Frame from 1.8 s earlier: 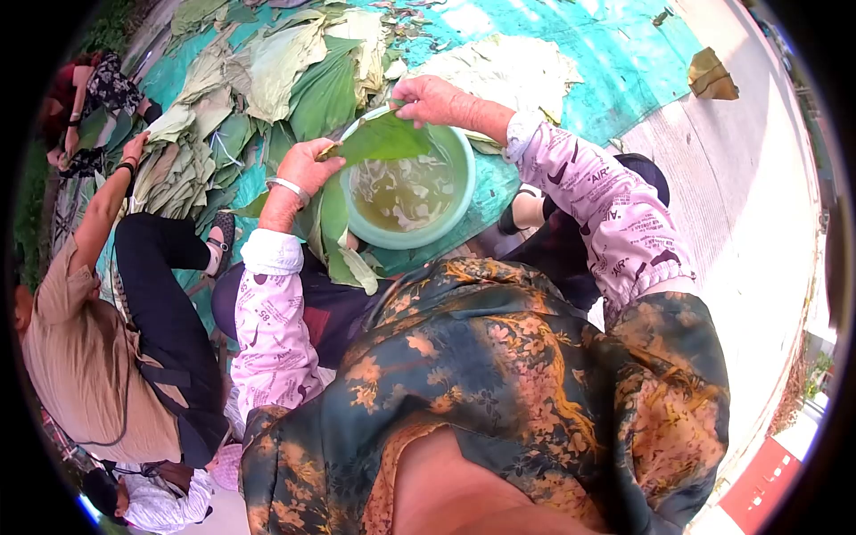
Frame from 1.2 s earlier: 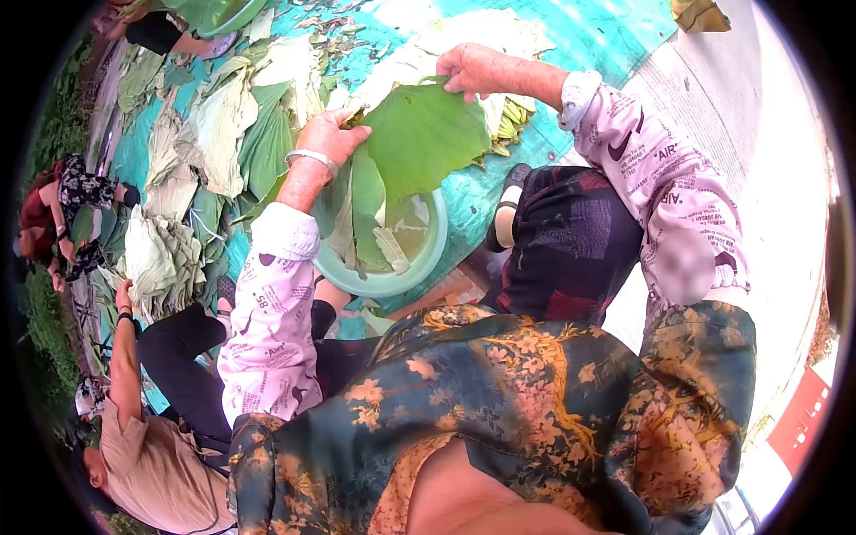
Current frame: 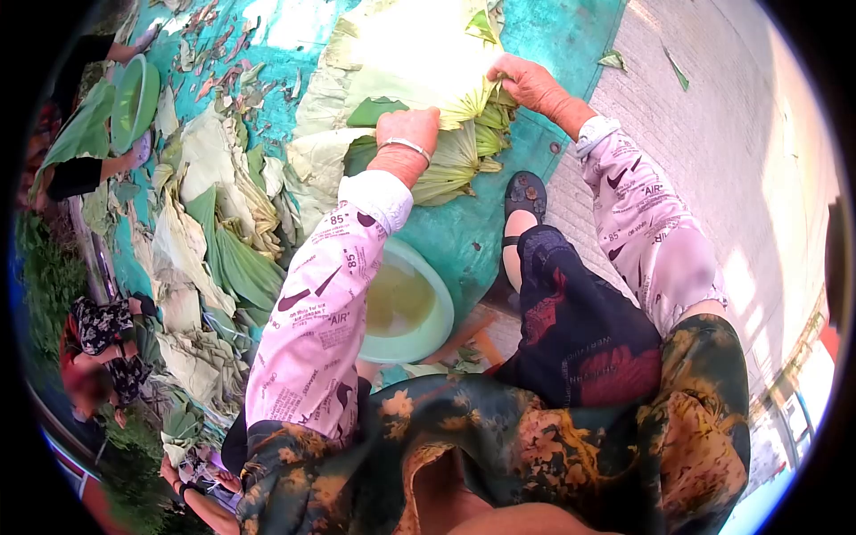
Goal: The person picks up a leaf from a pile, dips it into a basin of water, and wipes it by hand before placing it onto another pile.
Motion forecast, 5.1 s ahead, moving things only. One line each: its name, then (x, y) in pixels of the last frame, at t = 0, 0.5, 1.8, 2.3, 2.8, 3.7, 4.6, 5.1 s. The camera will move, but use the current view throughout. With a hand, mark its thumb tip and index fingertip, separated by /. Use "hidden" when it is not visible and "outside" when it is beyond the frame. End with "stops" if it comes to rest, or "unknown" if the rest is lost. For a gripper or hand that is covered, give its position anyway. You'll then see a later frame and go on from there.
large green lotus leaf with pale underside: (428, 70) (438, 73) (405, 48) stops
folded green lotus leaf with pale underside: (334, 150) (342, 164) (322, 201) (321, 234) (309, 320) (322, 343) (299, 302) (329, 313)
folded green lotus leaf with brown tip: hidden hidden hidden (253, 226) (236, 321) (322, 364) (309, 337) (313, 342)
left hand: (425, 123)/(426, 124) (430, 140)/(438, 133) (416, 171)/(410, 165) (262, 205)/(263, 196) (217, 294)/(228, 265) (268, 336)/(260, 317) (262, 314)/(248, 304) (259, 320)/(245, 308)
right hand: (507, 82)/(493, 74) (517, 49)/(502, 38) (491, 44)/(496, 22) (335, 229)/(316, 192) (277, 291)/(263, 278) (284, 309)/(280, 302) (316, 270)/(306, 272) (335, 277)/(321, 285)

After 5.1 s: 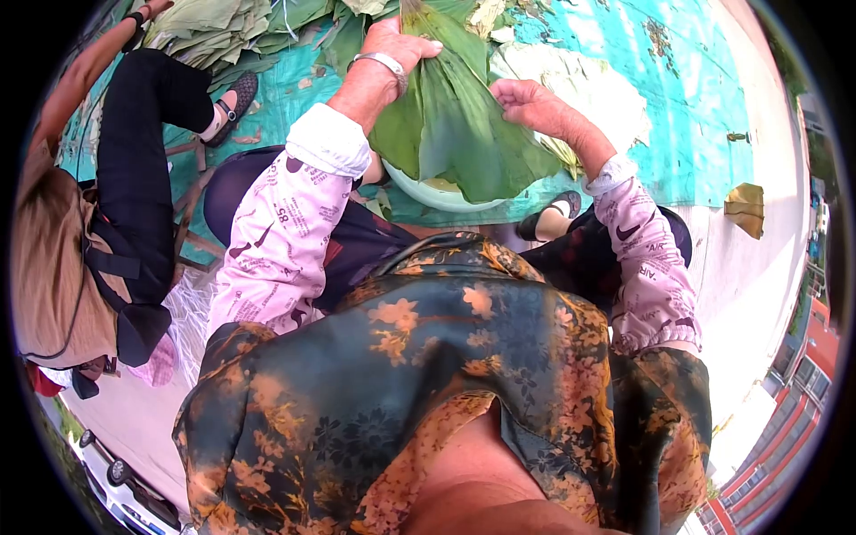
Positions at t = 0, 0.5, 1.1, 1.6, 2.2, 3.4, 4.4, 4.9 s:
folded green lotus leaf with pale underside: (468, 127) (507, 133) (535, 50) (471, 124) (471, 119) (500, 102) (486, 104) (533, 76)
folded green lotus leaf with brown tip: (404, 127) (426, 111) (388, 44) (403, 52) (419, 44) (353, 93) (359, 95) (437, 93)
left hand: (443, 43)/(434, 26) (466, 59)/(466, 45) outside outside outside (476, 94)/(482, 72) (449, 86)/(447, 76) (485, 45)/(479, 35)
right hand: (510, 118)/(485, 108) (486, 114)/(484, 97) (541, 52)/(543, 35) (459, 167)/(447, 146) (456, 165)/(448, 147) (523, 84)/(514, 79) (524, 100)/(522, 95) (563, 59)/(561, 57)

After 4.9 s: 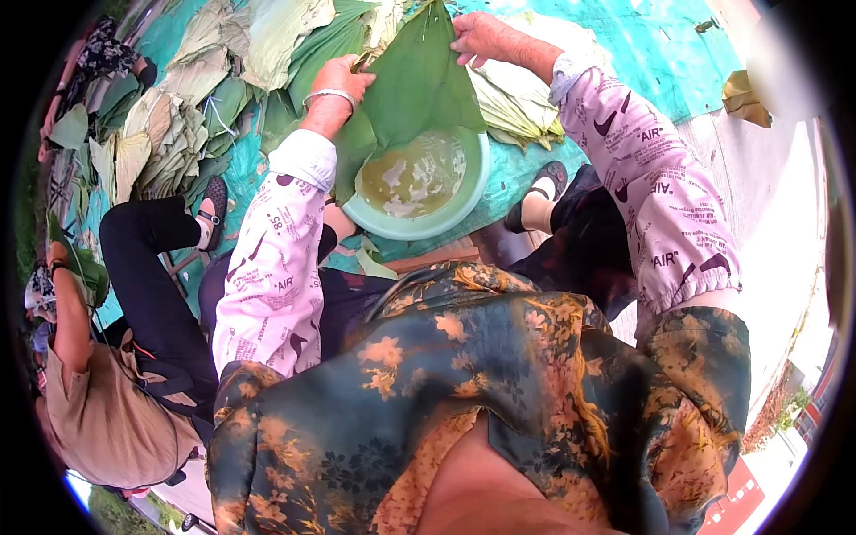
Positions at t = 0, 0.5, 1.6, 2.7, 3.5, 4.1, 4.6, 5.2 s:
folded green lotus leaf with pale underside: (421, 87) hidden (509, 98) (500, 81) (512, 90) stops
folded green lotus leaf with brown tip: (350, 147) hidden (355, 102) (364, 91) (328, 210) (282, 253) (264, 227) (283, 228)

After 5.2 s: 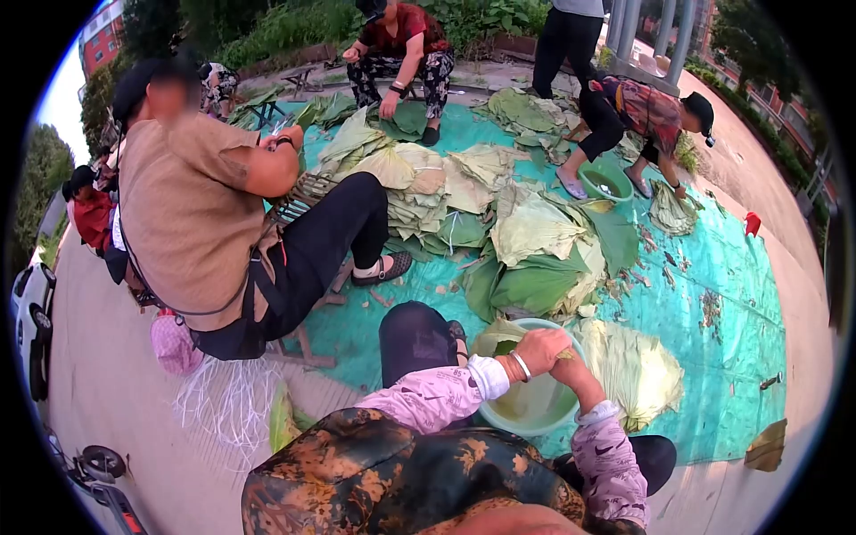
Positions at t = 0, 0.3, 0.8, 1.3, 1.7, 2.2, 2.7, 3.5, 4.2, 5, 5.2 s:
folded green lotus leaf with brown tip: (506, 342) (519, 374) (530, 377) (485, 399) (477, 411) (520, 389) (545, 384) (546, 353) (525, 372) stops
left hand: (562, 349)/(566, 344) (555, 323)/(551, 323) (545, 307)/(551, 313) (517, 348)/(516, 351) (508, 377)/(502, 379) (554, 343)/(555, 352) (567, 340)/(566, 341) (534, 348)/(543, 347) (512, 383)/(518, 349) (510, 389)/(513, 364) (510, 387)/(515, 361)
right hand: (542, 358)/(539, 354) (544, 355)/(545, 353) (565, 352)/(569, 344) (597, 356)/(599, 350) (597, 363)/(601, 359) (583, 362)/(590, 356) (572, 360)/(571, 356) (571, 368)/(569, 361) (527, 385)/(542, 362) (527, 391)/(538, 370) (534, 388)/(545, 371)

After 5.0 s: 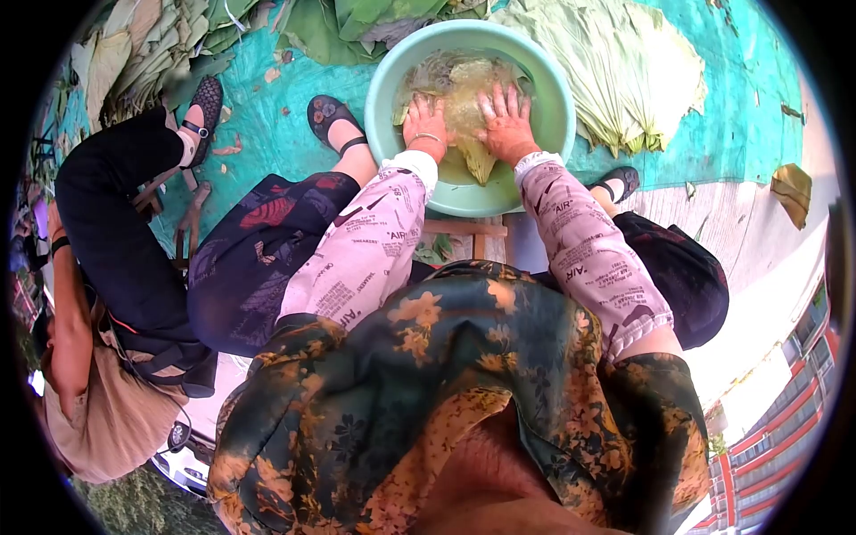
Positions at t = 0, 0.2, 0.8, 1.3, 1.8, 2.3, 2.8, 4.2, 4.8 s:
folded green lotus leaf with brown tip: (467, 114) (467, 112) (468, 116) (492, 131) (493, 127) (482, 118) (482, 112) (492, 122) (482, 113)
left hand: (455, 136)/(438, 97) (453, 136)/(438, 95) (447, 167)/(457, 111) (459, 146)/(468, 121) (441, 152)/(444, 140) (451, 123)/(452, 131) (422, 105)/(431, 113) (429, 118)/(427, 121) (430, 120)/(427, 128)
right hand: (480, 133)/(482, 94) (488, 128)/(492, 94) (495, 142)/(498, 145) (512, 144)/(511, 138) (534, 153)/(541, 160) (532, 138)/(539, 151) (528, 135)/(530, 132) (535, 147)/(539, 133) (532, 137)/(541, 129)

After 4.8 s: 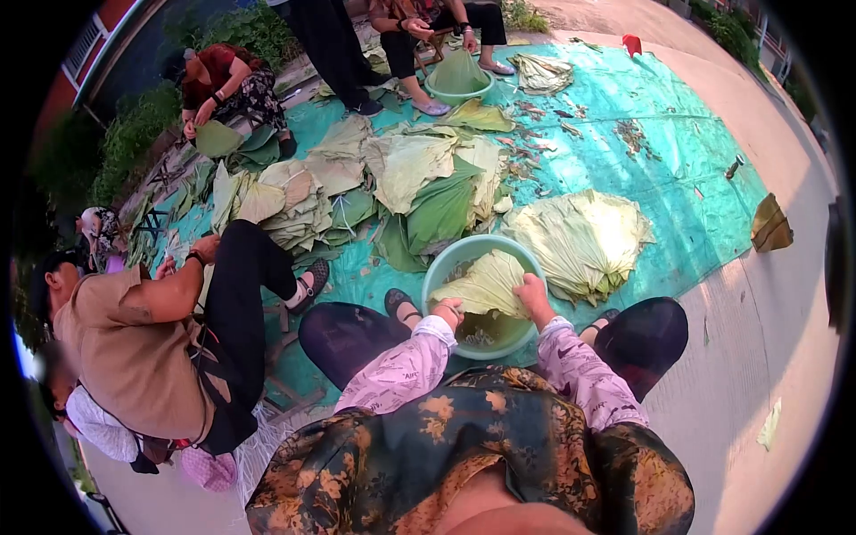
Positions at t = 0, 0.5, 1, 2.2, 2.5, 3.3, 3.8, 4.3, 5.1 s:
folded green lotus leaf with brown tip: (486, 285) (497, 270) (559, 184) (586, 245) (589, 244) (604, 239) (609, 238) (607, 242) (594, 234)
left hand: (458, 297)/(457, 303) (454, 278)/(456, 279) (480, 251)/(482, 245) (503, 261)/(504, 258) (507, 262)/(507, 261) (588, 253)/(592, 239) stops
right hand: (513, 289)/(519, 284) (522, 266)/(530, 258) (584, 193)/(593, 189) (629, 260)/(631, 261) (634, 254)/(635, 259) (632, 234)/(630, 237) (635, 221)/(634, 221) (635, 235)/(635, 230) (613, 238)/(619, 226)

